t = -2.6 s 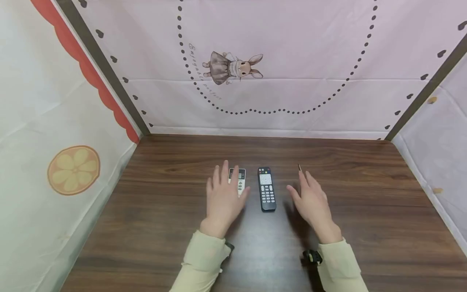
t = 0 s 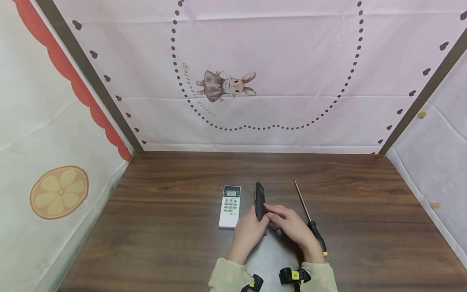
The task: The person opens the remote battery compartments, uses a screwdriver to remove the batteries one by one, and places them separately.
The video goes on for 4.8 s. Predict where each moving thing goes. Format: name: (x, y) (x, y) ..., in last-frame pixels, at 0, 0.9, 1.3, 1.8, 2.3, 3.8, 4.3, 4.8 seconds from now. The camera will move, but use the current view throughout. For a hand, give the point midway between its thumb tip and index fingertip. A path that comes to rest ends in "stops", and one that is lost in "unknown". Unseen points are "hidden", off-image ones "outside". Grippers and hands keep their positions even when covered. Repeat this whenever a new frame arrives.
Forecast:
right hand: (256, 209) (260, 209) (261, 210) (261, 210) (262, 211) (271, 206) (270, 212) (269, 211)

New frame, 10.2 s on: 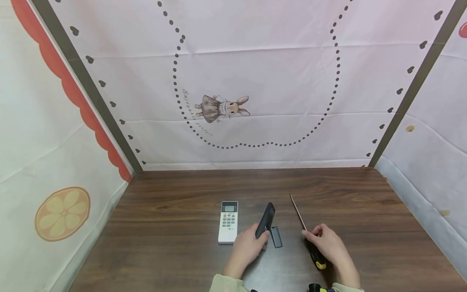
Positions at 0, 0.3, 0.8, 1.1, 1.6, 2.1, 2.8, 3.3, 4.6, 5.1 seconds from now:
black remote control: (265, 221) (265, 221) (265, 221) (265, 221) (265, 221) (265, 221) (265, 221) (265, 221) (265, 218) (250, 205)
screwdriver with black and yellow handle: (306, 232) (306, 234) (312, 231) (314, 223) (319, 211) (318, 208) (313, 218) (317, 210) (315, 204) (299, 205)
left hand: (257, 232) (257, 233) (257, 233) (257, 233) (257, 232) (257, 232) (257, 232) (257, 232) (257, 229) (243, 212)
right hand: (298, 232) (296, 236) (301, 233) (302, 225) (305, 212) (303, 209) (297, 215) (296, 211) (296, 218) (294, 217)

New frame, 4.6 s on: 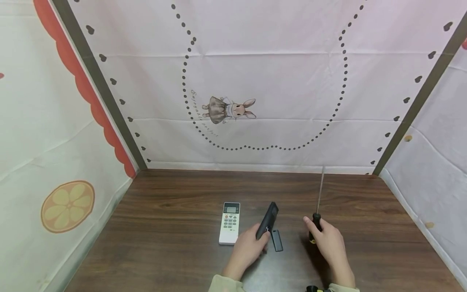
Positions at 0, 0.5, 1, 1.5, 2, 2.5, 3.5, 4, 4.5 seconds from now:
black remote control: (267, 221) (253, 207) (241, 206) (232, 206) (227, 205) (225, 204) (229, 209) stops
screwdriver with black and yellow handle: (318, 208) (302, 209) (280, 218) (275, 223) (274, 223) (274, 223) (274, 227) stops
left hand: (259, 231) (245, 213) (229, 205) (220, 204) (216, 204) (215, 204) (223, 210) stops
right hand: (298, 222) (296, 221) (281, 224) (278, 228) (279, 228) (277, 229) (276, 232) (279, 234) (278, 235)

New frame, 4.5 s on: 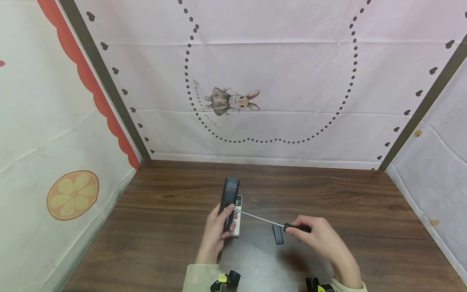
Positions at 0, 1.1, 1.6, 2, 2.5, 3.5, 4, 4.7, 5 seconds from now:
right hand: (279, 230) (274, 224) (275, 223) (272, 223) (268, 222) (273, 224) (276, 225) stops

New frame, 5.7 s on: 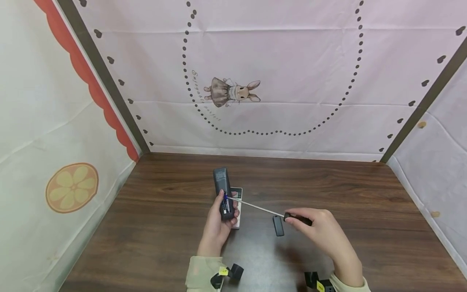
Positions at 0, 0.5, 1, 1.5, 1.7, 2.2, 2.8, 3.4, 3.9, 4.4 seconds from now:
screwdriver with black and yellow handle: (274, 213) (274, 223) (276, 223) (275, 223) (273, 221) (272, 221) (270, 220) (270, 221) (270, 220) (275, 213)
left hand: (220, 192) (224, 193) (229, 196) (228, 196) (226, 195) (225, 196) (222, 196) stops

